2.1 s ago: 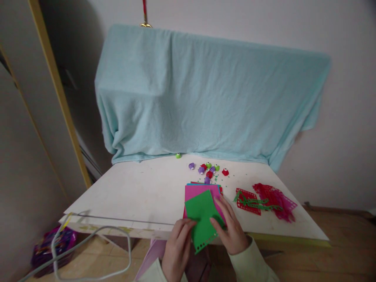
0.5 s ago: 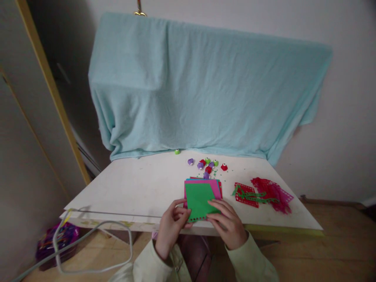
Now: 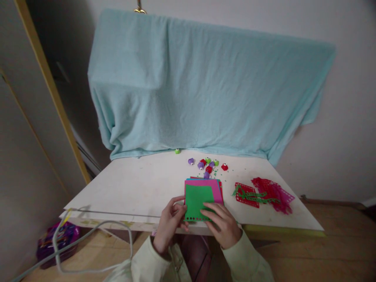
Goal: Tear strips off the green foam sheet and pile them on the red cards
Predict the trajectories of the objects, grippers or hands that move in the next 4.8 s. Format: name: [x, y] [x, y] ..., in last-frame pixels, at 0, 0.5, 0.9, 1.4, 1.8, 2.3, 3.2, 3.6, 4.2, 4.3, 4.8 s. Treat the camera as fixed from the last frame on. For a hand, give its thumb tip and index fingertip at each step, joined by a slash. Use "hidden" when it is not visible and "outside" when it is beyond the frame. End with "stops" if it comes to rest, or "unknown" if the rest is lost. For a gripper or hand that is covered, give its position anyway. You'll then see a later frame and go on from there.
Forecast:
left hand: [187, 206]/[186, 198] [200, 220]/[197, 213] [197, 212]/[195, 214] [196, 211]/[194, 213] [196, 211]/[194, 213] [196, 212]/[194, 211] [184, 210]/[188, 209] [189, 208]/[189, 209] [189, 208]/[189, 209] [189, 209]/[189, 209] [189, 212]/[187, 212]
right hand: [208, 220]/[202, 212] [208, 215]/[204, 216] [207, 213]/[209, 217] stops

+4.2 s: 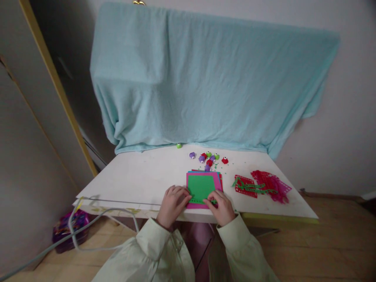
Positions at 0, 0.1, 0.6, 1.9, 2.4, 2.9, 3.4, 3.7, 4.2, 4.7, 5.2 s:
left hand: [190, 197]/[191, 198] [191, 198]/[190, 199] [190, 200]/[189, 201] [192, 215]/[201, 206] [187, 216]/[199, 204] [177, 217]/[188, 205] [191, 218]/[200, 204] [198, 217]/[206, 203] [191, 217]/[201, 205] [181, 216]/[191, 206] [200, 202]/[199, 195]
right hand: [207, 199]/[209, 202] [207, 199]/[210, 203] [208, 200]/[210, 203] [209, 201]/[209, 194] [213, 215]/[207, 202] [222, 215]/[217, 203] [218, 213]/[213, 202] [214, 217]/[207, 205] [216, 216]/[209, 203] [216, 206]/[213, 197] [212, 203]/[211, 195]

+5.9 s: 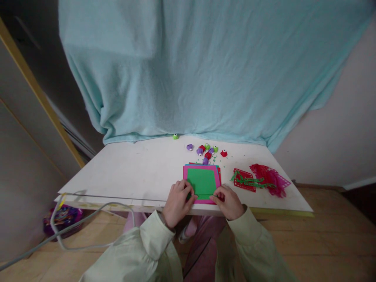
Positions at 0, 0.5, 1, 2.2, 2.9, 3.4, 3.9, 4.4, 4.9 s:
left hand: [197, 196]/[195, 196] [197, 197]/[194, 196] [197, 198]/[195, 196] [206, 197]/[197, 194] [205, 196]/[197, 192] [205, 195]/[196, 193] [195, 199]/[195, 193] stops
right hand: [212, 197]/[215, 198] [211, 201]/[215, 201] [212, 202]/[214, 201] [206, 201]/[208, 193] [211, 201]/[209, 196] [220, 204]/[213, 198] [224, 205]/[214, 200] [206, 199]/[208, 189] [211, 201]/[207, 191]

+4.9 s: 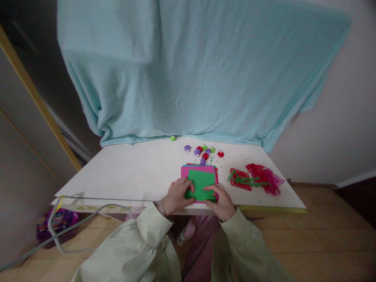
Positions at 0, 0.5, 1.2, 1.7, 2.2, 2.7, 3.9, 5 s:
left hand: [194, 199]/[193, 192] [197, 200]/[193, 192] [194, 200]/[193, 194] [182, 198]/[194, 194] [183, 193]/[190, 185] stops
right hand: [209, 201]/[205, 190] [221, 204]/[209, 196] [217, 199]/[209, 196] [205, 199]/[201, 194] [188, 201]/[189, 198] [191, 200]/[189, 200] [185, 198]/[183, 198] [189, 199]/[183, 198]

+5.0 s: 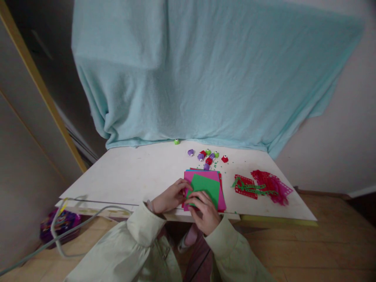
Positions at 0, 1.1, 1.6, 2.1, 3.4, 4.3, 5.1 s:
green perforated strip: hidden [196, 207] [198, 209] [204, 211] [216, 211] [218, 214] [224, 214]
left hand: [185, 199]/[193, 193] [192, 202]/[194, 192] stops
right hand: [192, 207]/[186, 205] [201, 209]/[194, 204] [198, 209]/[197, 210] [210, 217]/[203, 198] [217, 215]/[210, 205] [224, 216]/[226, 222] [232, 218]/[233, 222]

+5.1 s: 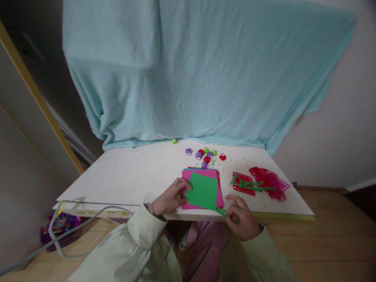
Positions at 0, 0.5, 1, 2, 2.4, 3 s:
green perforated strip: [222, 211] [223, 212] [225, 212] [241, 187] [257, 182] [253, 186]
right hand: [230, 215]/[231, 219] [231, 217]/[232, 220] [233, 217]/[234, 220] [249, 194]/[247, 192] [268, 187]/[267, 181] [259, 182]/[263, 177]

